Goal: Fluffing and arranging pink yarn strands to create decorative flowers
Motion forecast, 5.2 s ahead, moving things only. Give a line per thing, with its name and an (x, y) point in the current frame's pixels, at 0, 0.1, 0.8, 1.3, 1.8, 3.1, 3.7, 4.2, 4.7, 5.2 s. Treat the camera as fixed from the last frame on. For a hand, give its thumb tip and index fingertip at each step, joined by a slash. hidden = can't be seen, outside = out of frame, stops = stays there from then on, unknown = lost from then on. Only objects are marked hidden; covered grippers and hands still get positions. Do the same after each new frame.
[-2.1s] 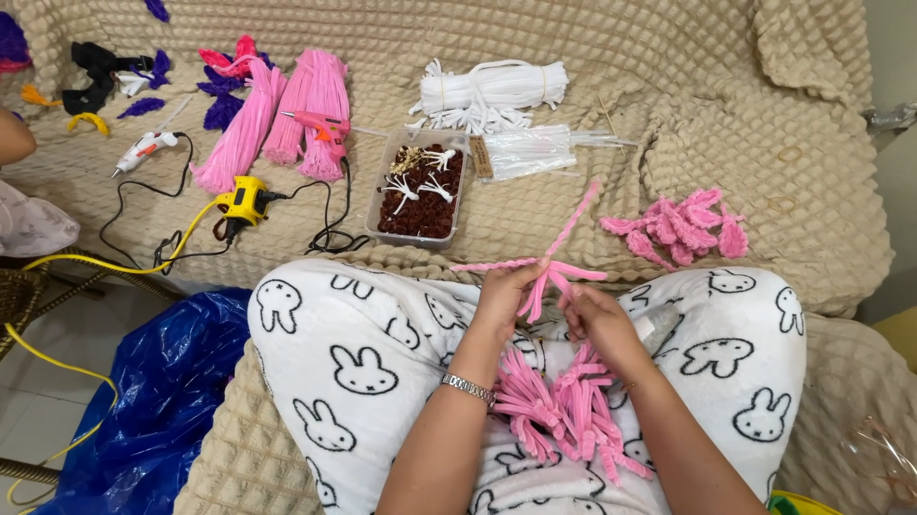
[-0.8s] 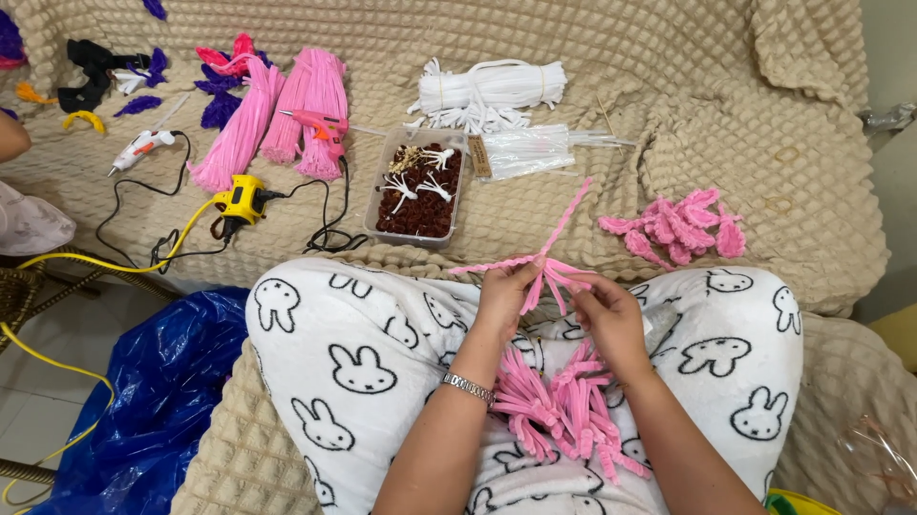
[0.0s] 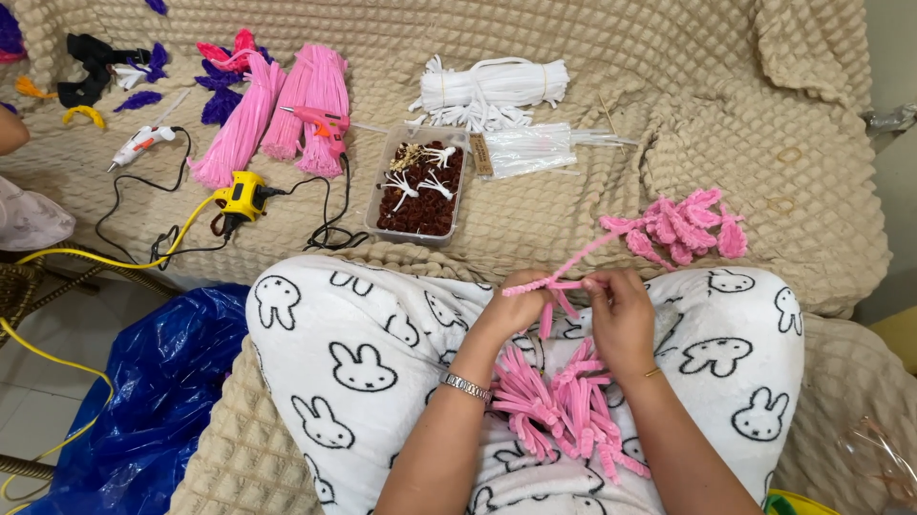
pink pipe-cleaner petal: (553, 285) (564, 297) (550, 267) (551, 265) (548, 262) (561, 269) (556, 278) (567, 286) (571, 289) (574, 294)
left hand: (554, 298)/(564, 291) (565, 310)/(574, 309) (550, 261)/(550, 269) (549, 255)/(549, 265) (546, 256)/(544, 253) (556, 271)/(557, 262) (554, 277)/(552, 273) (573, 281)/(567, 272) (571, 285)/(573, 282) (570, 288)/(577, 280)
right hand: (587, 280)/(589, 279) (595, 275)/(598, 275) (594, 280)/(593, 282) (602, 271)/(605, 275) (574, 279)/(571, 272) (547, 311)/(559, 277) (561, 295)/(553, 311) (562, 296)/(546, 291) (560, 297)/(550, 298) (560, 303)/(557, 315)

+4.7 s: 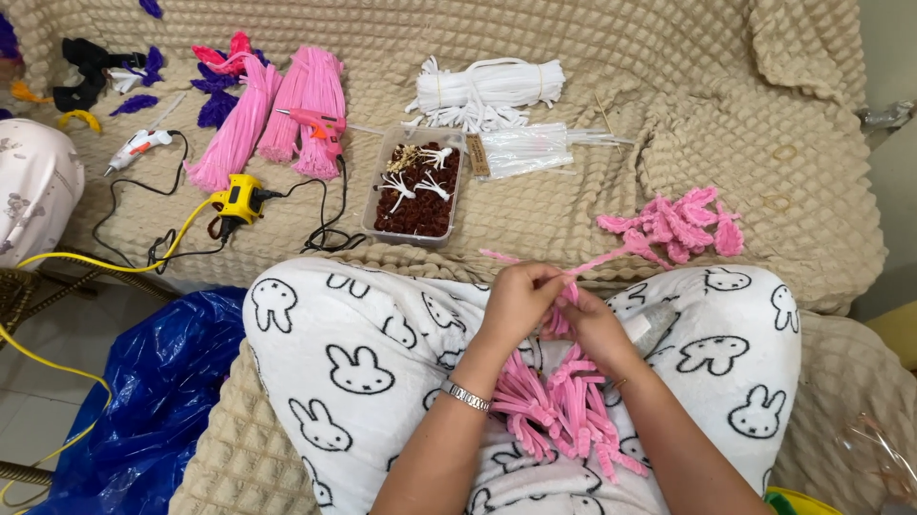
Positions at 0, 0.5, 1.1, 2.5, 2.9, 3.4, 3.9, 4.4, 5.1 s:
pink pipe-cleaner petal: (566, 289) (569, 294) (547, 290) (559, 296) (558, 298) (559, 297) (553, 293) (558, 287) (558, 284)
left hand: (565, 285)/(568, 281) (565, 288)/(572, 279) (537, 279)/(540, 280) (557, 280)/(560, 272) (559, 279)/(562, 271) (559, 277)/(563, 267) (578, 282)/(553, 309) (573, 269)/(563, 311) (557, 262)/(546, 287)
right hand: (555, 296)/(546, 297) (556, 302)/(553, 314) (563, 290)/(564, 296) (547, 306)/(543, 296) (545, 305)/(534, 298) (547, 302)/(547, 313) (554, 307)/(557, 327) (570, 297)/(568, 314) (560, 294)/(563, 309)

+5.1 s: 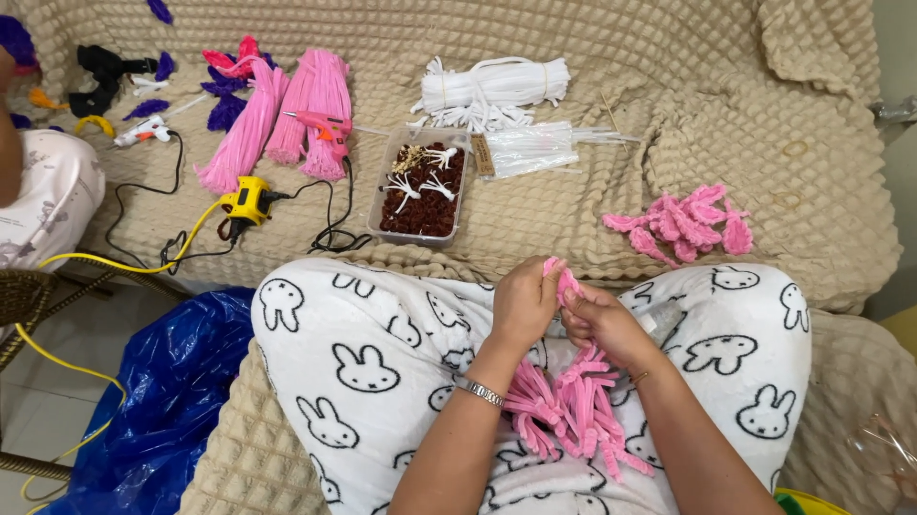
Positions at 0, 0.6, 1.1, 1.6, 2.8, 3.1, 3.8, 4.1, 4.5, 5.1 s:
pink pipe-cleaner petal: (563, 282) (556, 279) (549, 282) (556, 285) (556, 284) (570, 275) (557, 285) (553, 283) (549, 275) (544, 272)
left hand: (562, 260)/(552, 286) (561, 266)/(545, 296) (568, 278)/(561, 293) (588, 281)/(568, 315) (589, 289)/(572, 324) (572, 274)/(559, 300) (583, 300)/(557, 315) (582, 288)/(564, 313) (570, 282)/(561, 303) (564, 276)/(558, 294)
right hand: (566, 293)/(568, 307) (570, 299)/(572, 322) (570, 290)/(563, 299) (563, 303)/(557, 322) (562, 302)/(551, 316) (574, 291)/(563, 302) (563, 310)/(561, 331) (565, 302)/(564, 327) (560, 303)/(572, 313) (560, 300)/(571, 282)

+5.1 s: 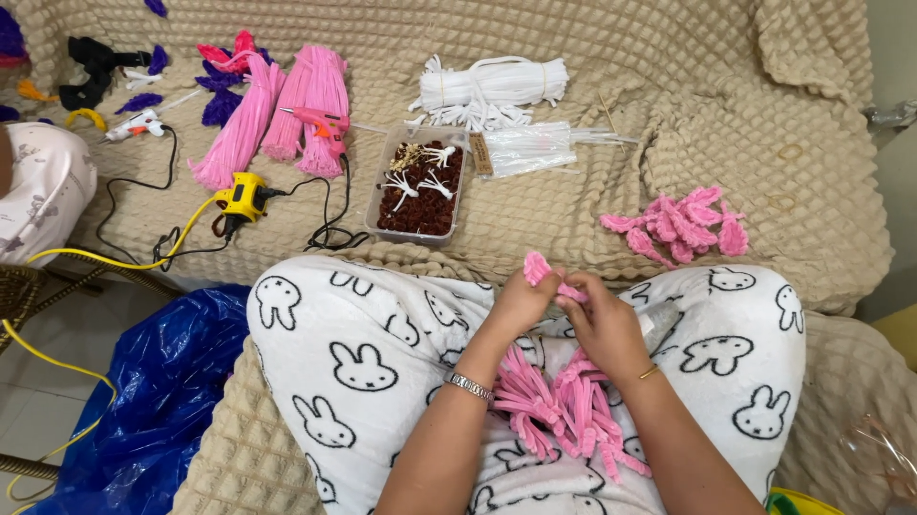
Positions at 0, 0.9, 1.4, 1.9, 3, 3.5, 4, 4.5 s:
pink pipe-cleaner petal: (543, 273) (550, 276) (560, 285) (538, 280) (570, 316) (518, 302) (520, 305) (549, 285)
left hand: (563, 277)/(557, 295) (575, 284)/(547, 304) (579, 274)/(573, 276) (559, 284)/(556, 292) (563, 328)/(569, 296) (533, 298)/(519, 320) (539, 301)/(517, 324) (570, 296)/(560, 310)
right hand: (559, 302)/(569, 283) (578, 284)/(582, 283) (565, 289)/(567, 292) (553, 324)/(558, 284) (574, 297)/(574, 307) (536, 318)/(530, 308) (532, 321)/(527, 325) (554, 324)/(562, 315)

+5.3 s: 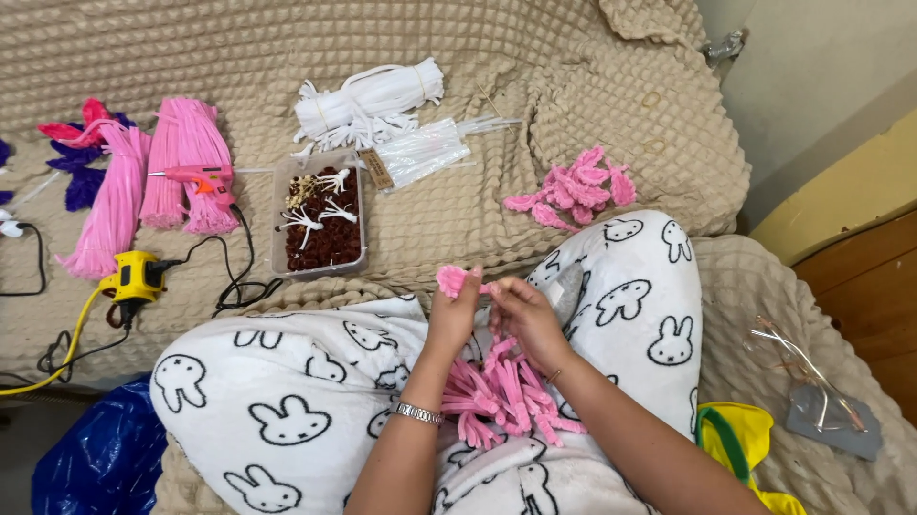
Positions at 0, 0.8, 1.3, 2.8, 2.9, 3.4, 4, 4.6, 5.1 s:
pink pipe-cleaner petal: (454, 282) (457, 279) (463, 283) (546, 156) stops
pink pipe-cleaner tassel: hidden hidden hidden hidden hidden hidden (519, 358) (485, 329) (491, 305)
left hand: (478, 273)/(473, 297) (482, 283)/(479, 306) (484, 279)/(481, 311) (466, 276)/(460, 312) (467, 285)/(461, 315) (473, 293)/(472, 309) (512, 358)/(514, 344) (495, 293)/(497, 289) (482, 285)/(483, 283)
right hand: (491, 289)/(490, 295) (480, 300)/(482, 311) (483, 295)/(490, 306) (475, 316)/(467, 280) (474, 329)/(470, 323) (468, 336)/(474, 335) (482, 286)/(483, 292) (495, 277)/(494, 265) (484, 278)/(482, 270)

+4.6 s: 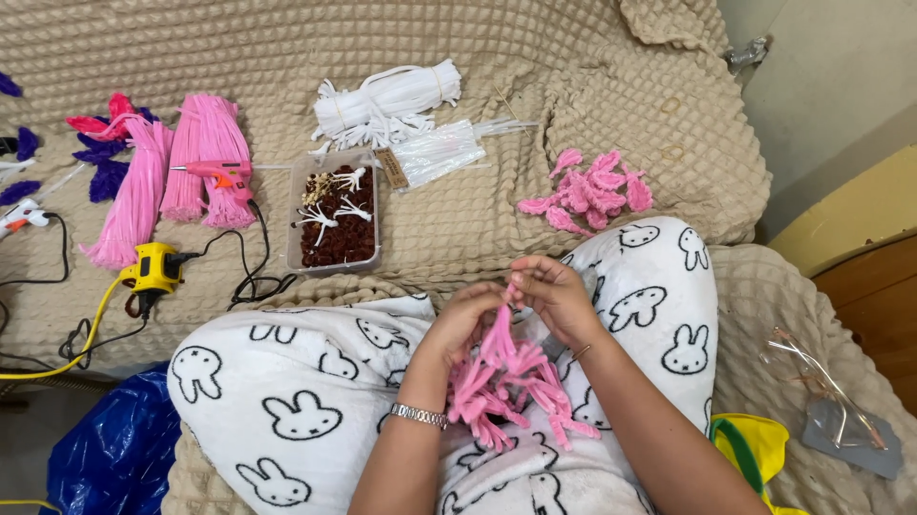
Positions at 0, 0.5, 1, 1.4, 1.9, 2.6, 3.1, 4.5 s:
pink pipe-cleaner tassel: (500, 329) (506, 306) (513, 321) (511, 322) (509, 323) (502, 314) (496, 317) (493, 323)
left hand: (511, 294)/(513, 290) (498, 286)/(498, 284) (504, 302)/(508, 303) (504, 308)/(508, 310) (497, 305)/(502, 311) (495, 287)/(495, 286) (494, 291)/(496, 292) (496, 289)/(500, 291)
right hand: (512, 278)/(510, 266) (500, 279)/(499, 271) (504, 278)/(503, 271) (508, 272)/(503, 283) (506, 272)/(500, 274) (506, 272)/(503, 274) (531, 257)/(523, 260) (509, 282)/(504, 286)

